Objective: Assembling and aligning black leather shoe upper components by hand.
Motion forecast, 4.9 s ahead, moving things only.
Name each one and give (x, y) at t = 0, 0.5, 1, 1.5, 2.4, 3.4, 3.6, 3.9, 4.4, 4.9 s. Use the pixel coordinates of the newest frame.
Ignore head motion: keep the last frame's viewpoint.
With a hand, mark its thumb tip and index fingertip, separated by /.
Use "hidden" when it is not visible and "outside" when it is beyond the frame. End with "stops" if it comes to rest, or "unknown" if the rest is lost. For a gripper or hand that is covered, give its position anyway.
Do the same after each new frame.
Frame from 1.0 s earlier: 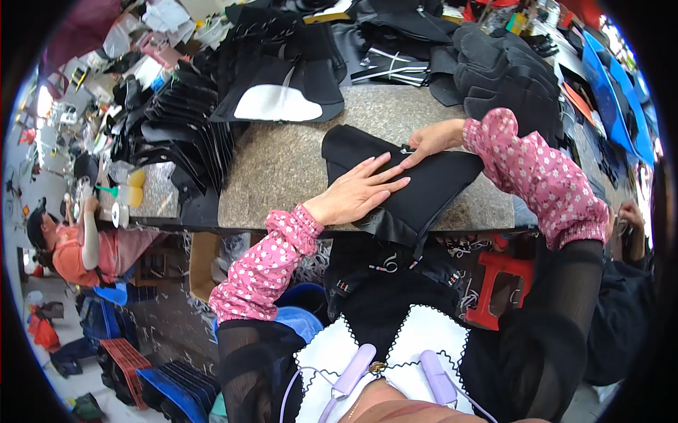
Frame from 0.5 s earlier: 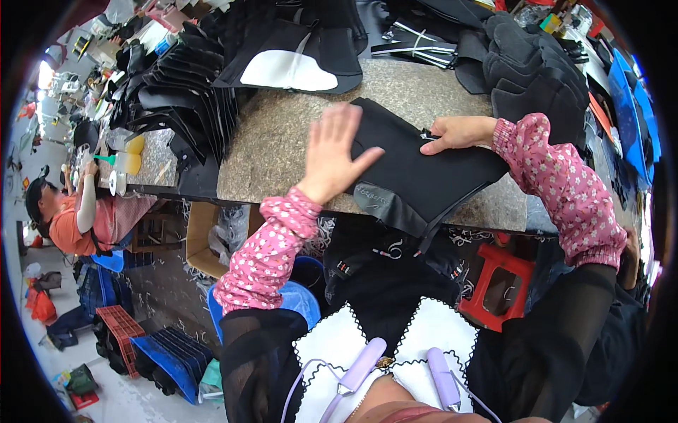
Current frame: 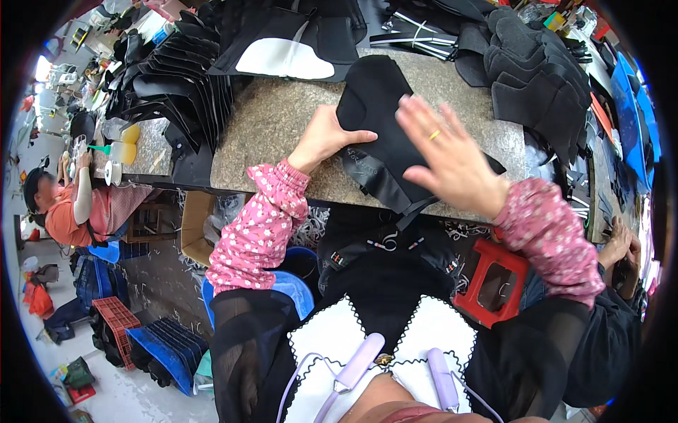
black shoe upper with zipper: (396, 137) (405, 144) (408, 142) (404, 133) (396, 148) (394, 147) (413, 166) (411, 109) (563, 83) (414, 128)
left hand: (373, 137)/(366, 122) (373, 137)/(366, 126) (358, 146)/(350, 136) (374, 142)/(363, 125) (377, 144)/(374, 130) (373, 138)/(370, 127) (391, 143)/(391, 127) (332, 43)/(334, 1) (351, 124)/(361, 108) (345, 174)/(349, 158)
right hand: (407, 171)/(403, 113) (402, 233)/(398, 180) (384, 231)/(381, 177) (391, 188)/(396, 146) (409, 107)/(406, 95) (419, 208)/(449, 161) (464, 171)/(488, 137) (466, 160)/(458, 149) (573, 124)/(574, 122) (459, 157)/(449, 140)

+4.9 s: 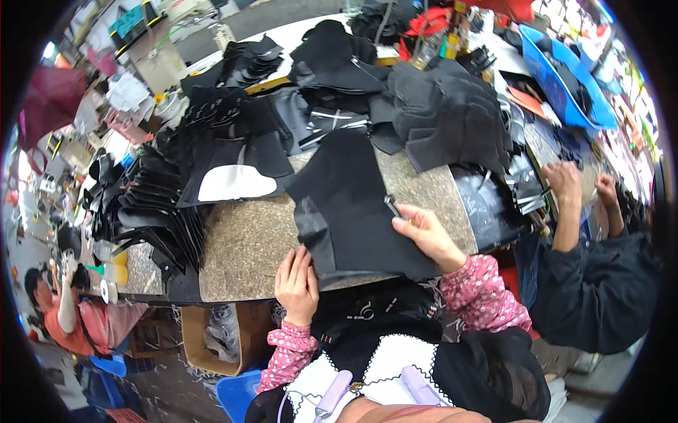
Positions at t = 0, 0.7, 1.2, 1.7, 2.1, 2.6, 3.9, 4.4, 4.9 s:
black shoe upper with zipper: (352, 211) (334, 60) stops
left hand: (309, 268)/(308, 255) (313, 269)/(311, 254) (305, 269)/(305, 255) (303, 268)/(303, 255) (308, 270)/(308, 256) (312, 269)/(311, 256) (308, 270)/(310, 258) (304, 271)/(307, 259) (335, 255)/(326, 234)
right hand: (393, 221)/(382, 210) (330, 193)/(324, 186) (425, 159)/(431, 128) (390, 166)/(393, 119) (395, 219)/(392, 191) (305, 164)/(293, 135) (446, 147)/(454, 123) (476, 64)/(493, 58) (482, 108)/(494, 97)

